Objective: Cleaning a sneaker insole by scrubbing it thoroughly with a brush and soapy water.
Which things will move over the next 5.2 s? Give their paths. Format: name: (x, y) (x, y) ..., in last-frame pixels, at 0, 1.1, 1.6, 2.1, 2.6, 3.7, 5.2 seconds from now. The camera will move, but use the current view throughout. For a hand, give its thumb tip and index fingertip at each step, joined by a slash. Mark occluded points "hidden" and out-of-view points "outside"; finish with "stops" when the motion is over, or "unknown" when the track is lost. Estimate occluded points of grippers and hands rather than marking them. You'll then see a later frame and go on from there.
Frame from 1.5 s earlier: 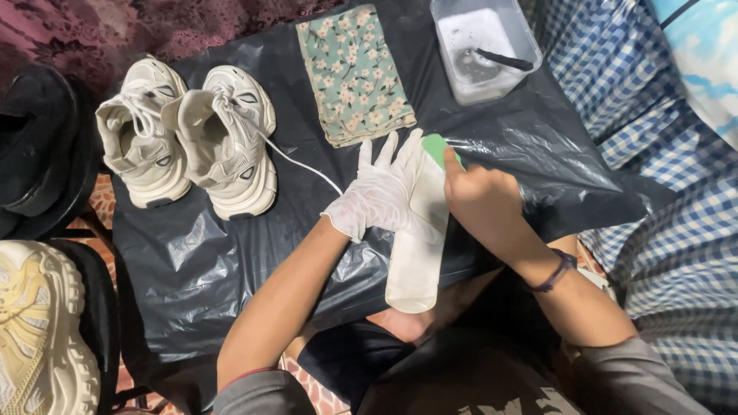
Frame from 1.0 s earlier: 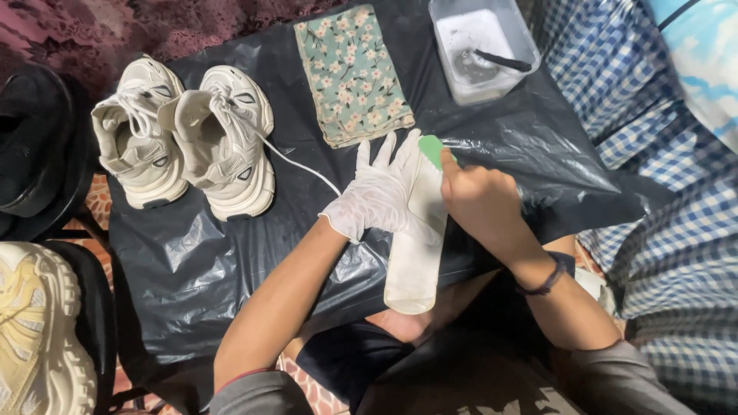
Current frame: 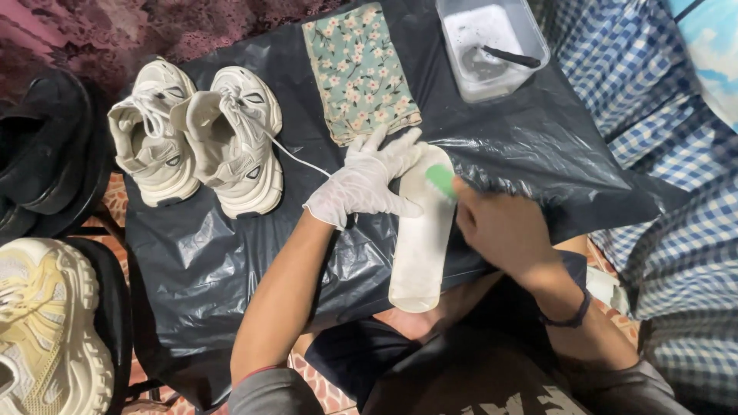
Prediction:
green scrub brush: (444, 181) (423, 152) (412, 167) (414, 179) (419, 177) (430, 158) (431, 165)
left hand: (422, 218)/(423, 145) (415, 222)/(405, 135) (419, 217)/(400, 130) (418, 218)/(409, 123) (422, 223)/(425, 153) (422, 225)/(412, 135) (419, 225)/(408, 134)
right hand: (456, 207)/(469, 216) (447, 173)/(432, 152) (431, 189)/(423, 172) (439, 210)/(424, 186) (447, 205)/(443, 197) (463, 183)/(437, 163) (466, 187)/(442, 160)

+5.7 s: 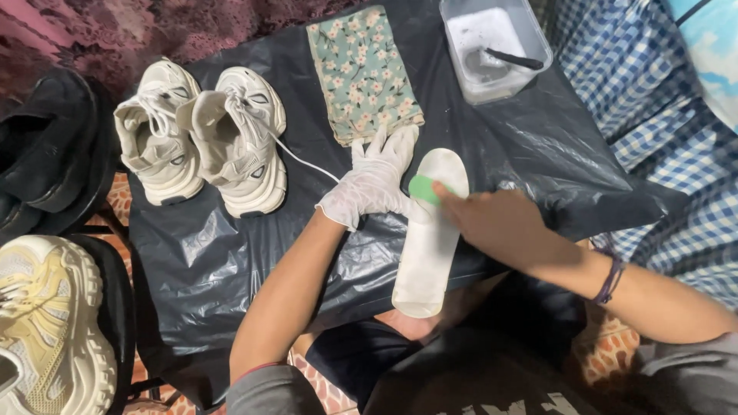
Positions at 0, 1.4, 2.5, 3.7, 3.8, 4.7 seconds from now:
green scrub brush: (428, 190) (432, 169) (446, 158) (457, 165) (461, 165) (429, 170)
white sneaker insole: (430, 234) (432, 238) (430, 240) (435, 236) (434, 236) (408, 226)
left hand: (427, 223)/(411, 132) (432, 226)/(411, 132) (429, 228)/(415, 134) (470, 296)/(436, 231) (456, 288)/(441, 240) (443, 269)/(417, 226)
right hand: (455, 216)/(444, 196) (463, 195)/(442, 168) (462, 179)/(454, 154) (478, 184)/(469, 162) (481, 185)/(477, 167) (462, 188)/(430, 170)

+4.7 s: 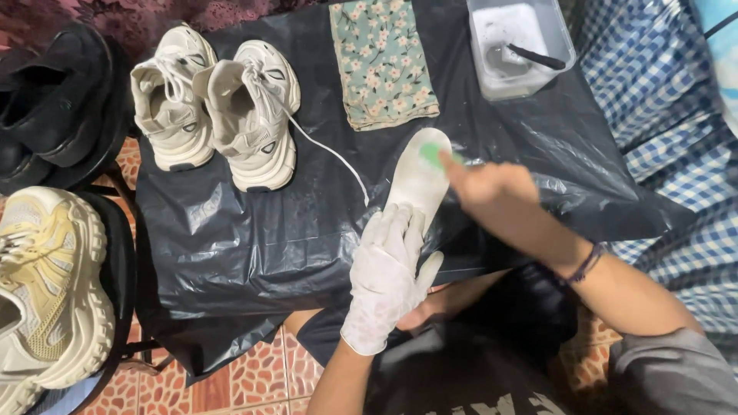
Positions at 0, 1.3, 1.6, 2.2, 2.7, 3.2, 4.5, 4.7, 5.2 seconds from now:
green scrub brush: (438, 156) (424, 188) (434, 170) (445, 155) (403, 191) (412, 143) (423, 143) (404, 194) (435, 154)
right hand: (469, 176)/(439, 156) (442, 208)/(429, 186) (454, 190)/(437, 166) (457, 177)/(455, 156) (427, 207)/(411, 188) (423, 160)/(417, 139) (433, 163)/(427, 140) (428, 211)/(414, 191) (451, 173)/(442, 149)

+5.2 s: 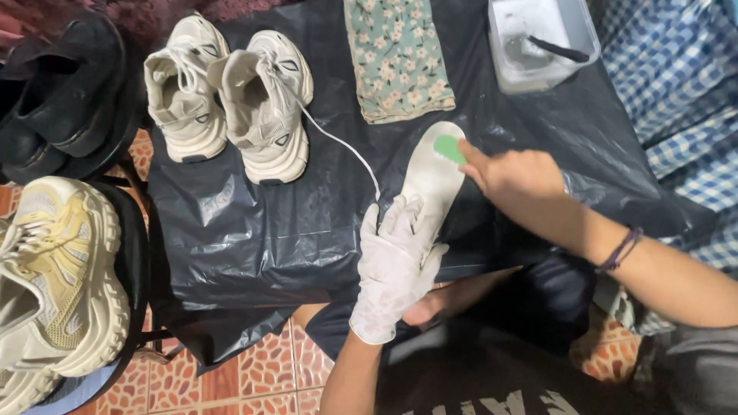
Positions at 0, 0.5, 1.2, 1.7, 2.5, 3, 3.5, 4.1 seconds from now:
green scrub brush: (452, 150) (445, 192) (554, 41) (532, 51) (563, 44) (575, 53) (586, 39) (579, 46)
white sneaker insole: (424, 201) (428, 198) (442, 193) (440, 190) (439, 194) stops
left hand: (444, 254)/(438, 216) (446, 251)/(442, 217) (454, 244)/(451, 206) (449, 240)/(449, 204) (451, 242)/(449, 204) (450, 244)/(447, 206) stops
right hand: (468, 169)/(459, 145) (463, 217)/(472, 211) (581, 41)/(590, 31) (577, 44)/(569, 55) (590, 65)/(580, 34) (589, 81)/(588, 45) (595, 69)/(609, 17) (592, 82)/(602, 32)

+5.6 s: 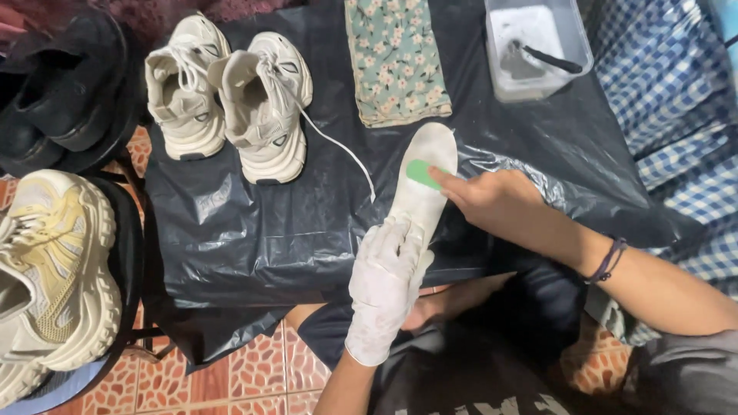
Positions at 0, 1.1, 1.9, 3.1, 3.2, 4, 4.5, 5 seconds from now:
green scrub brush: (426, 175) (415, 176) (415, 159) (397, 202) (397, 196) (419, 194) (437, 179) (421, 223)
left hand: (431, 257)/(422, 227) (425, 256)/(417, 231) (428, 252)/(415, 233) (433, 256)/(418, 223) (428, 256)/(415, 220) (430, 255)/(419, 227) (425, 265)/(418, 234) (426, 254)/(407, 223)
right hand: (452, 191)/(428, 171) (443, 193)/(422, 174) (433, 176)/(427, 165) (427, 224)/(415, 211) (433, 220)/(421, 211) (451, 219)/(445, 209) (466, 196)/(446, 176) (455, 249)/(444, 234)

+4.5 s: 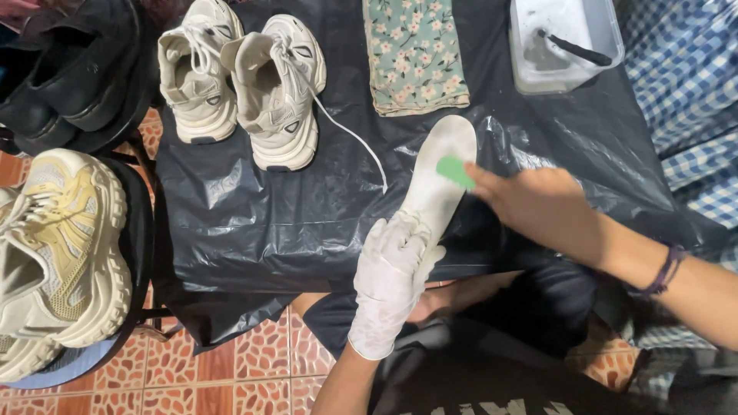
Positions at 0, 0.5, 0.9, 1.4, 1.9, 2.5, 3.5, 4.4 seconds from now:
green scrub brush: (455, 172) (437, 217) (439, 199) (434, 206) (438, 206) (437, 228) (455, 179) (578, 51)
left hand: (438, 260)/(433, 228) (441, 249)/(423, 216) (450, 255)/(419, 224) (446, 251)/(418, 222) (452, 262)/(425, 221) (453, 257)/(421, 215) (447, 260)/(430, 224) (447, 254)/(439, 230)
right hand: (485, 191)/(464, 169) (471, 245)/(459, 229) (474, 227)/(458, 211) (469, 235)/(468, 235) (479, 231)/(457, 221) (471, 249)/(454, 233) (491, 207)/(494, 208) (622, 56)/(602, 42)

